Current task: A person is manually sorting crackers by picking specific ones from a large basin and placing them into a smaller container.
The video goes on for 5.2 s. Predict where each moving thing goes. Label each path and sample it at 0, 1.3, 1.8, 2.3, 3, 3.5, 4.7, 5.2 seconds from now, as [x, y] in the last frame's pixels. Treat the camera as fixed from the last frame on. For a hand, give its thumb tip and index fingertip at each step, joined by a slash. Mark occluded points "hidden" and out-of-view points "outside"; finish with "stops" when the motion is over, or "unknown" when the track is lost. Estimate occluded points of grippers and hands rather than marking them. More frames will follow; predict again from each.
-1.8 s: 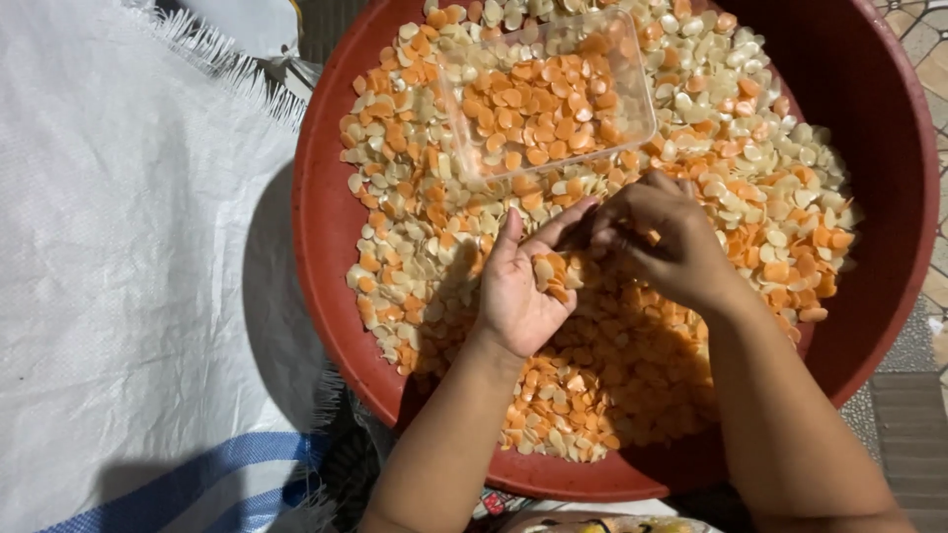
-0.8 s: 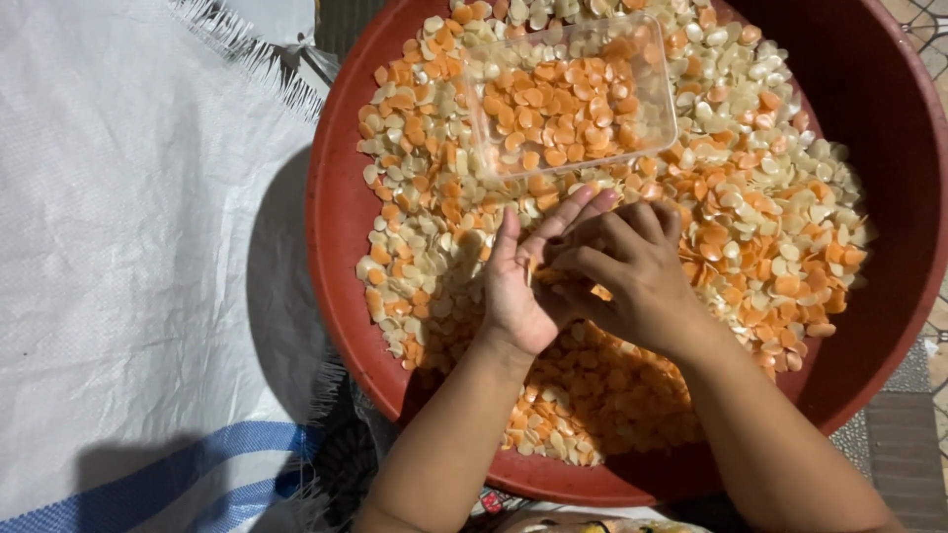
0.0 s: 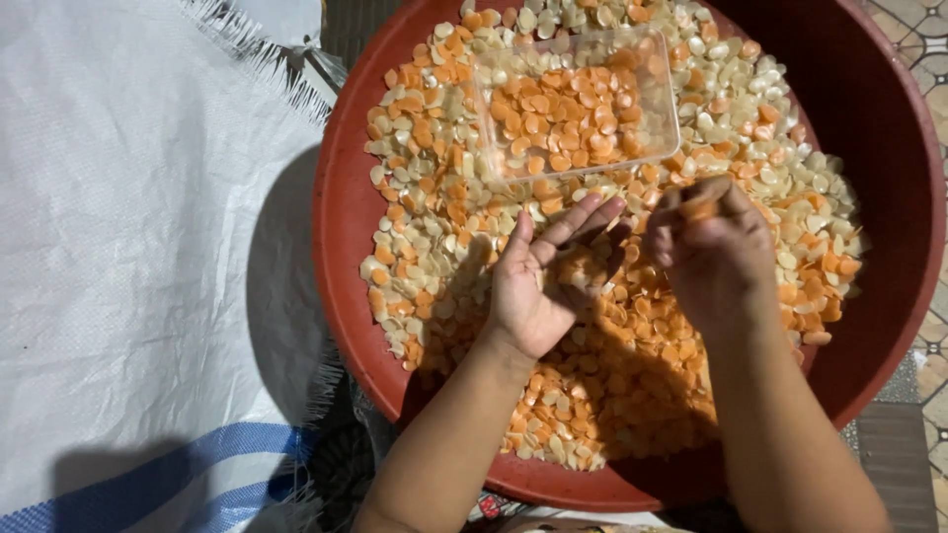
handful of orange and cream crackers: [578, 269] [589, 263] [583, 281] [583, 286] [583, 284] [574, 281] [555, 266] [554, 271]
left hand: [519, 210]/[595, 193] [582, 237]/[589, 228] [583, 238]/[596, 245] [579, 242]/[594, 236] [597, 241]/[598, 240] [537, 211]/[611, 208] [486, 210]/[575, 181] [486, 209]/[572, 181]
right hand: [689, 234]/[689, 211] [601, 251]/[609, 229] [655, 213]/[663, 201] [649, 154]/[671, 129] [656, 221]/[659, 217] [645, 227]/[648, 224] [598, 268]/[595, 250] [581, 277]/[580, 261]

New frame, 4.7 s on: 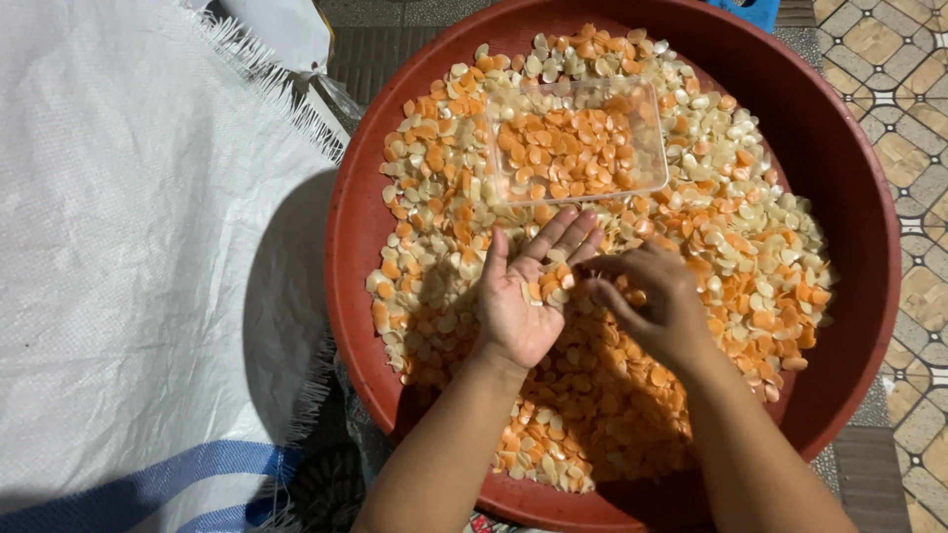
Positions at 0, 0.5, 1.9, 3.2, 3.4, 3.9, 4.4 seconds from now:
handful of orange and cream crackers: [551, 284] [550, 289] [545, 293] [547, 296] [537, 294] [532, 297] hidden
right hand: [590, 288]/[588, 272] [574, 297]/[574, 282] [590, 259]/[598, 252] [635, 173]/[644, 163] [597, 228]/[600, 205] [553, 302]/[551, 291] [546, 296]/[544, 285]

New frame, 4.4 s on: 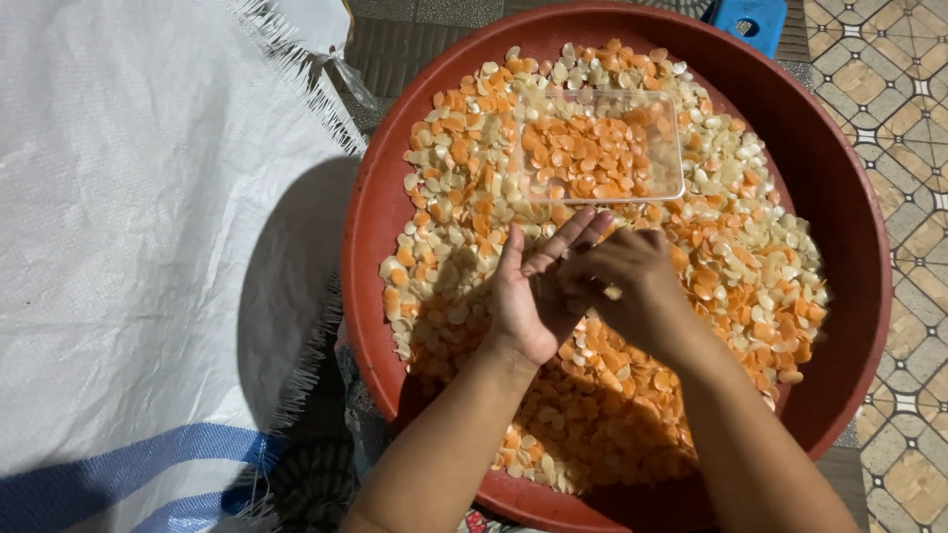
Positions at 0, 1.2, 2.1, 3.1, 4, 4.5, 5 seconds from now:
small handful of mostly orange crackers: hidden hidden hidden hidden [642, 358] [632, 346] [557, 282]
left hand: [509, 223]/[590, 207] [635, 289]/[659, 250] [638, 283]/[648, 261] [627, 276]/[639, 256] [641, 309]/[684, 312] [610, 275]/[692, 303] [537, 227]/[583, 222]
right hand: [567, 292]/[568, 281] [768, 408]/[768, 389] [555, 423]/[566, 385] [593, 411]/[609, 399] [654, 366]/[650, 342] [708, 354]/[708, 335] [647, 373]/[644, 361]

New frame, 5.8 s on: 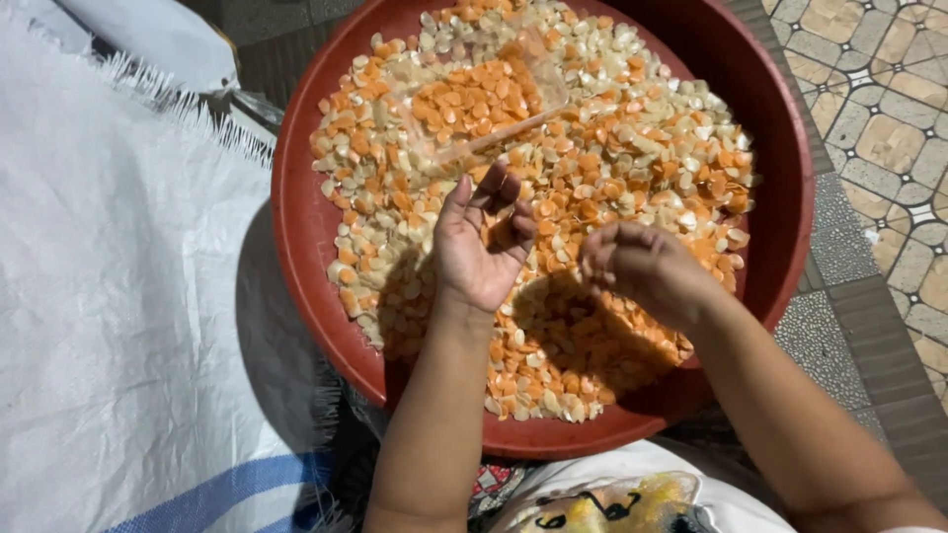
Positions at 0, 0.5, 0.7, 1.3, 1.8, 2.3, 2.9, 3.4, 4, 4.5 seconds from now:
small handful of mostly orange crackers: [498, 230] [502, 228] [598, 240] [600, 254] [595, 251] [591, 246] [563, 262] [466, 199] hidden hidden
left hand: [463, 182]/[500, 168] [456, 181]/[505, 169] [553, 197]/[561, 206] [596, 245]/[599, 236] [608, 258]/[604, 240] [559, 205]/[546, 174] [557, 221]/[581, 221] [439, 167]/[465, 136] [354, 49]/[414, 65] [415, 164]/[448, 158]
right hand: [600, 258]/[587, 242] [636, 216]/[587, 203] [643, 207]/[584, 203] [657, 202]/[587, 224] [659, 197]/[580, 225] [667, 181]/[575, 206] [672, 212]/[604, 181] [684, 208]/[660, 184] [682, 211]/[667, 195] [572, 299]/[561, 277]

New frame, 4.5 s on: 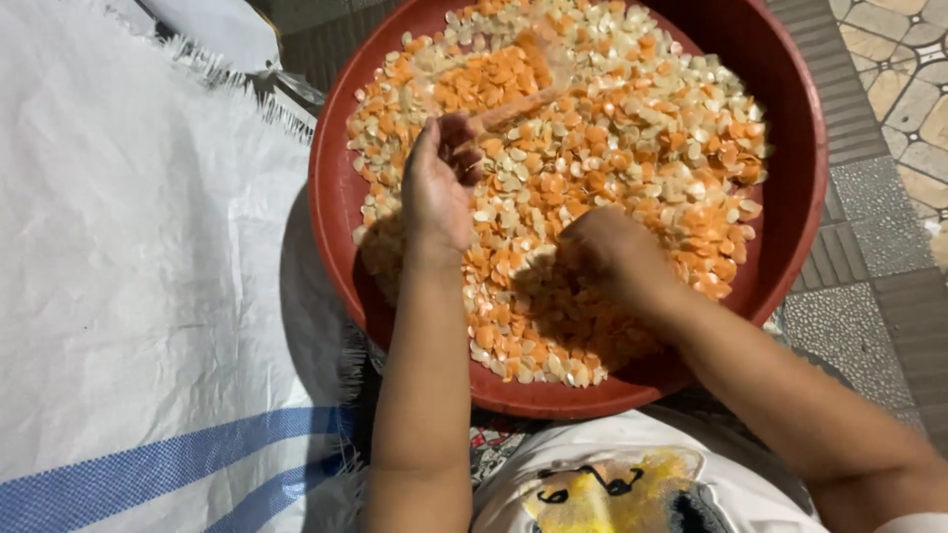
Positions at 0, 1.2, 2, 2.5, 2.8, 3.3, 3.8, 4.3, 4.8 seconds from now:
large handful of orange and cream crackers: hidden hidden hidden [557, 210] [541, 197] [531, 188] [517, 183] stops
left hand: [427, 123]/[459, 118] [450, 95]/[457, 84] [547, 172]/[575, 170] [538, 172]/[571, 153] [517, 167]/[545, 143] [492, 160]/[531, 126] [474, 158]/[512, 120] [481, 158]/[519, 122] [487, 159]/[528, 125]
right hand: [579, 262]/[569, 240] [522, 213]/[521, 206] [543, 203]/[556, 195] [616, 155]/[594, 158] [629, 138]/[605, 141] [608, 131]/[603, 127] [542, 179]/[548, 160] [583, 168]/[576, 161] [548, 184]/[535, 196]

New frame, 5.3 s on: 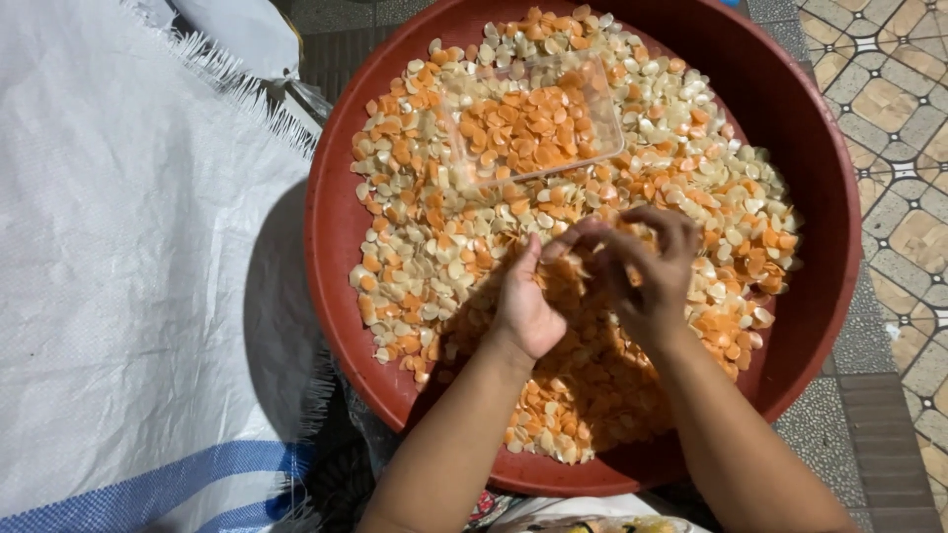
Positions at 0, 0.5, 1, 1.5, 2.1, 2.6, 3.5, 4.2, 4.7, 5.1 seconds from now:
large handful of orange and cream crackers: [563, 278] [565, 282] [548, 264] [556, 270] [559, 270] [545, 263] [546, 262] [550, 267] [541, 257] [545, 260]
left hand: [530, 247]/[578, 237] [547, 241]/[596, 245] [511, 227]/[571, 204] [517, 230]/[581, 213] [521, 230]/[582, 213] [513, 228]/[571, 206] [508, 226]/[565, 200] [512, 228]/[572, 205] [513, 231]/[557, 198] [517, 233]/[558, 197]
right hand: [608, 241]/[599, 229] [587, 260]/[579, 257] [581, 272]/[582, 260] [603, 251]/[595, 244] [630, 237]/[649, 212] [561, 284]/[562, 273] [585, 268]/[579, 272] [638, 250]/[629, 242] [544, 289]/[547, 277] [588, 255]/[583, 222]

